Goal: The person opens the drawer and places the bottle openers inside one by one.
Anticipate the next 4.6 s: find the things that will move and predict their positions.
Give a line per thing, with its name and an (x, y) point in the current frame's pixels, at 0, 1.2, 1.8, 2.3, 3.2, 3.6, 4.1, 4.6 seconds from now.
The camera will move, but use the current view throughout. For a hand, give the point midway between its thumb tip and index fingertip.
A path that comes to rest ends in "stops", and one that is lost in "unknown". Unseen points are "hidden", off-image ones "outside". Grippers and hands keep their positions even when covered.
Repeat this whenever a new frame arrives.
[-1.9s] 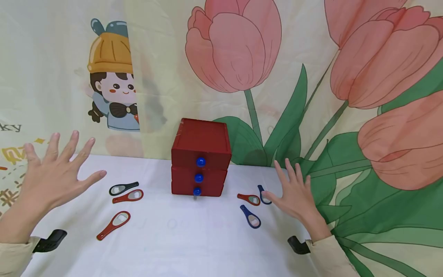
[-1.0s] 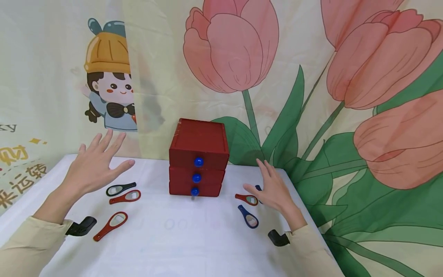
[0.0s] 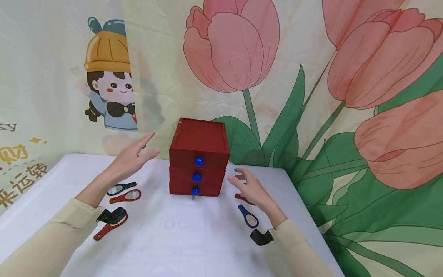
red drawer with blue knob: (199, 158) (199, 158) (199, 158) (199, 159) (199, 160) (199, 161) (199, 166) (198, 169)
left hand: (154, 141) (177, 133) stops
right hand: (230, 174) (204, 168) (197, 165) (194, 165) (193, 163) (194, 167) (193, 174) (193, 178)

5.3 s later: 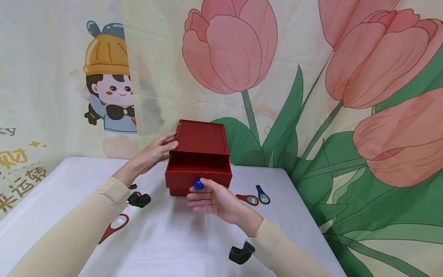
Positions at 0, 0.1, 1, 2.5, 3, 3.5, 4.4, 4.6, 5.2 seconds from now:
right hand: (193, 186) (193, 187) (193, 194) (253, 192) (265, 184) (260, 190) (260, 194) stops

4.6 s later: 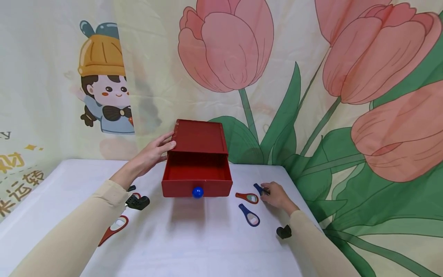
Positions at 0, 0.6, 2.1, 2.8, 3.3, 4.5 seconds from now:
blue bottle opener: (262, 190) (264, 189) (236, 152) (204, 160) (191, 167) (180, 178)
right hand: (259, 192) (262, 191) (235, 155) (203, 161) (189, 168) (180, 176)

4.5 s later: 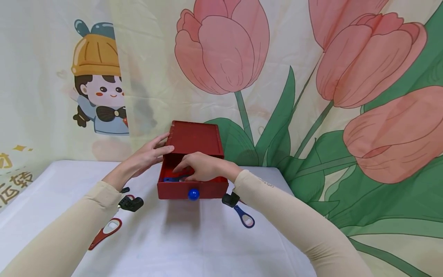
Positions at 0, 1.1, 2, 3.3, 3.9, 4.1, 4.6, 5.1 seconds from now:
right hand: (176, 178) (223, 158) (245, 170) (239, 196) (239, 200) (239, 201) (239, 202) (244, 195)

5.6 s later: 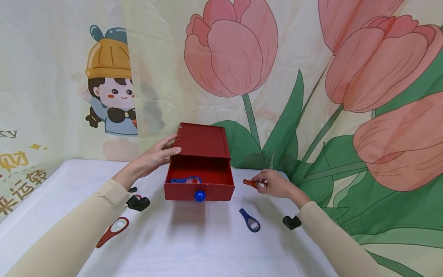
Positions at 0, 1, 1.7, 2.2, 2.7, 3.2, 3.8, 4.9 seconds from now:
red bottle opener: (255, 184) (249, 164) (236, 157) (225, 161) (214, 165) (210, 170) (206, 175) (202, 181)
right hand: (253, 187) (248, 167) (236, 160) (224, 162) (214, 168) (210, 172) (205, 176) (202, 182)

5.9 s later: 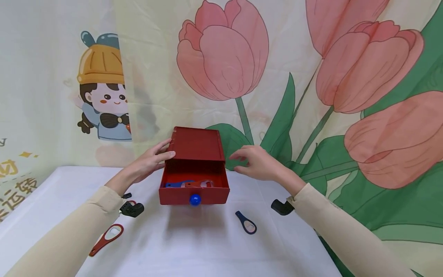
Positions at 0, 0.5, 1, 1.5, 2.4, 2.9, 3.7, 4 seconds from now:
right hand: (231, 165) (239, 171) (236, 184) (229, 198) (203, 208) (196, 203) (188, 200) (188, 199)

